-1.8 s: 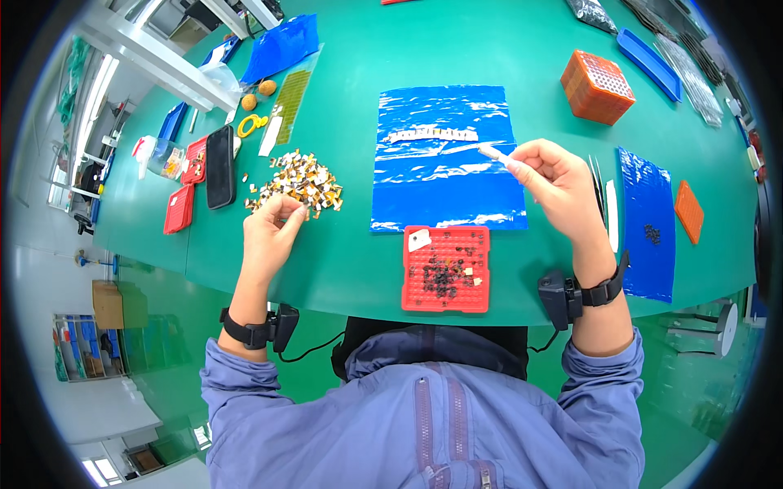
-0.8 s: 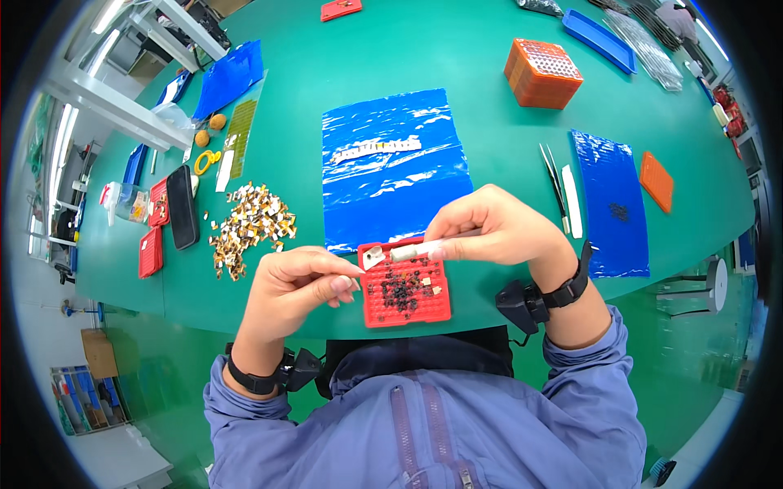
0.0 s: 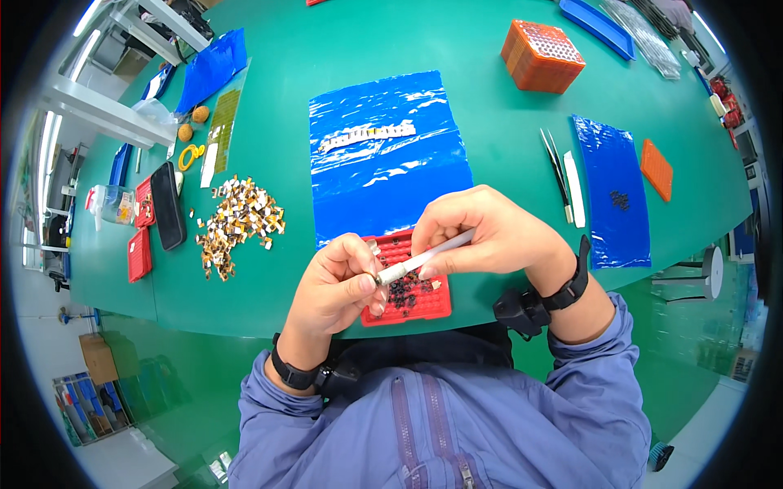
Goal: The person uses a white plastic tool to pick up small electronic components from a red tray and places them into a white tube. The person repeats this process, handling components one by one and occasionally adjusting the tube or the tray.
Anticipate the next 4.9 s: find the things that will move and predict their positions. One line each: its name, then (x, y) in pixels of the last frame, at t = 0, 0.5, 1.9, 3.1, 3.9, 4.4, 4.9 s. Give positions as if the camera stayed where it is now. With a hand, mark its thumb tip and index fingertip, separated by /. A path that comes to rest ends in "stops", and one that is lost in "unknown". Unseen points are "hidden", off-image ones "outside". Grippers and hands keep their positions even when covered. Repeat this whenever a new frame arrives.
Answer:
white plastic pen-shaped tool: (423, 258) (425, 263) (437, 174) (467, 116) (451, 164) (421, 240) (420, 238)
small electronic module with flex cable: (377, 279) (380, 282) (345, 242) hidden hidden hidden hidden
small electronic module with flex cable: hidden hidden hidden hidden hidden (363, 256) (378, 245)
left hand: (366, 278)/(364, 268) (372, 282)/(367, 273) (337, 236)/(337, 230) (399, 116)/(397, 100) (271, 250)/(264, 244) (349, 256)/(353, 250) (364, 240)/(365, 234)
right hand: (425, 264)/(423, 256) (430, 267)/(426, 257) (444, 178)/(443, 176) (474, 121)/(482, 123) (456, 167)/(463, 166) (426, 244)/(420, 237) (429, 232)/(427, 239)

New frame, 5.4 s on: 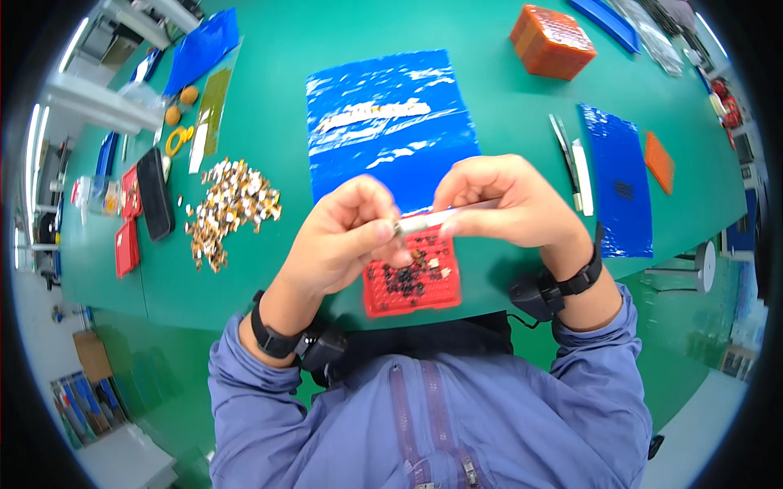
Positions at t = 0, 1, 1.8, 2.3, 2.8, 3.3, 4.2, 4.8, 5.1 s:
white plastic pen-shaped tool: (443, 216) (439, 226) (445, 230) (437, 165) (437, 107) (486, 75) (477, 72) (477, 69) (471, 70)
small electronic module with flex cable: (398, 229) (383, 232) (393, 248) (361, 225) (342, 229) hidden hidden hidden hidden
left hand: (384, 221)/(387, 212) (374, 222)/(373, 219) (385, 240)/(378, 234) (355, 217)/(350, 211) (340, 215)/(329, 202) (423, 89)/(413, 84) (419, 94)/(416, 79) (564, 298)/(603, 258) (559, 302)/(600, 263)
right hand: (445, 224)/(448, 218) (447, 227)/(441, 226) (451, 238)/(447, 228) (448, 171)/(449, 165) (450, 117)/(456, 111) (491, 79)/(494, 86) (482, 76)/(483, 79) stops

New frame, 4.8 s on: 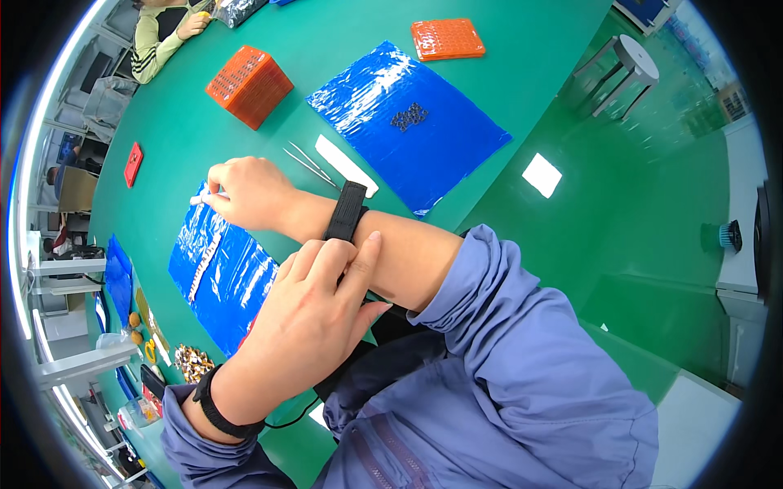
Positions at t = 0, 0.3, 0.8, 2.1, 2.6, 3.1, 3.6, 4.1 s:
white plastic pen-shaped tool: (203, 198) (200, 205) (200, 207) (197, 214) (214, 204) (217, 235) (224, 260) (245, 336)
left hand: (373, 311)/(377, 244) (370, 317)/(374, 254) (373, 324)/(373, 251) (189, 356)/(183, 339) (278, 397)/(268, 365) (201, 376)/(195, 375) (209, 362)/(204, 366) (217, 362)/(219, 351)
right hand: (208, 199)/(220, 193) (205, 205)/(217, 198) (205, 207)/(218, 201) (204, 216)/(216, 208) (216, 211)/(220, 196) (222, 239)/(224, 231) (227, 266)/(225, 255) (244, 336)/(249, 328)

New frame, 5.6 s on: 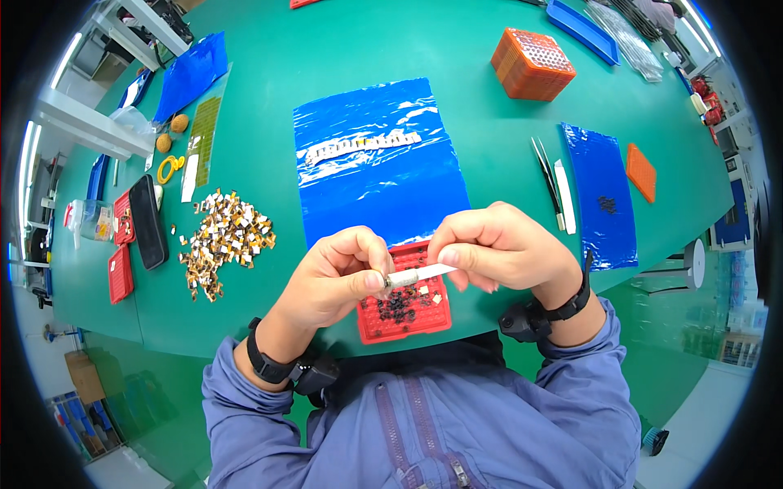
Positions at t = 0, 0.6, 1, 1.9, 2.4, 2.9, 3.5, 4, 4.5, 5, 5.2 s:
white plastic pen-shaped tool: (431, 271) (441, 265) (435, 271) (439, 272) (442, 197) (469, 122) (459, 123) (461, 127) (464, 133) (414, 248) (416, 251)
small electronic module with flex cable: (385, 282) (389, 278) (392, 284) (400, 291) (386, 273) hidden hidden hidden hidden hidden hidden
left hand: (379, 277)/(377, 269) (382, 276)/(380, 268) (385, 281)/(379, 273) (392, 286)/(383, 279) (381, 268)/(377, 267) (416, 137)/(409, 127) (411, 134)/(406, 123) (261, 189)/(258, 175) (260, 214)/(251, 210) (349, 251)/(354, 241) (364, 251)/(371, 246)
right hand: (439, 273)/(439, 267) (443, 267)/(438, 264) (443, 275)/(439, 269) (447, 280)/(445, 269) (450, 202)/(446, 200) (473, 126)/(475, 130) (465, 129)/(467, 131) (468, 133)/(471, 136) (468, 138)/(471, 141) (423, 246)/(416, 252) (423, 244)/(427, 256)

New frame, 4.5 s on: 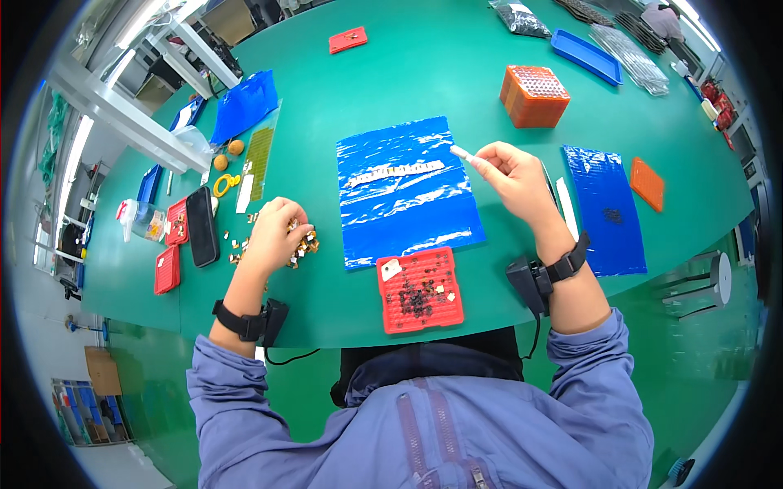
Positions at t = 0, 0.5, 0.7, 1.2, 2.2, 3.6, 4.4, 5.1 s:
white plastic pen-shaped tool: (472, 159) (428, 247) (430, 250) (429, 250) (445, 257) (446, 218) stops
small electronic module with flex cable: hidden (388, 249) (396, 253) (396, 256) (407, 266) (372, 230) (349, 190) hidden
left hand: (306, 225)/(300, 222) (377, 245)/(381, 238) (388, 246)/(394, 242) (385, 247)/(388, 242) (397, 264)/(395, 259) (369, 229)/(372, 220) (346, 190)/(340, 182) (308, 231)/(302, 224)
right hand: (475, 163)/(479, 166) (434, 243)/(430, 252) (435, 242)/(440, 256) (437, 246)/(433, 249) (445, 250)/(441, 256) (452, 220)/(456, 219) (449, 213)/(453, 211) (454, 216)/(459, 215)

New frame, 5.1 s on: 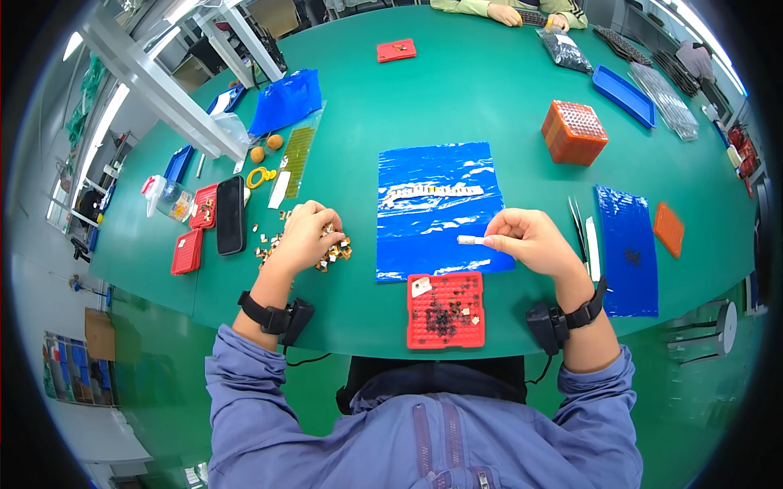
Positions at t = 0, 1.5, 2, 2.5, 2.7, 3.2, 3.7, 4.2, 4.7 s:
white plastic pen-shaped tool: (483, 241) (475, 253) (467, 274) (468, 279) (478, 278) (476, 282) (476, 283) (484, 288) (478, 266)
small electronic module with flex cable: hidden (334, 223) (436, 274) (438, 279) (442, 284) (441, 285) (438, 289) (431, 301) (415, 282)
left hand: (339, 237)/(334, 229) (333, 225)/(332, 221) (426, 266)/(423, 265) (431, 273)/(430, 271) (432, 277)/(434, 276) (432, 280)/(434, 277) (432, 285)/(431, 281) (427, 294)/(425, 292) (411, 275)/(411, 273)
right hand: (488, 242)/(492, 241) (480, 254)/(482, 251) (473, 271)/(466, 276) (473, 283)/(470, 282) (474, 280)/(474, 278) (478, 287)/(473, 283) (477, 289)/(477, 282) (486, 299)/(492, 289) (483, 272)/(489, 268)

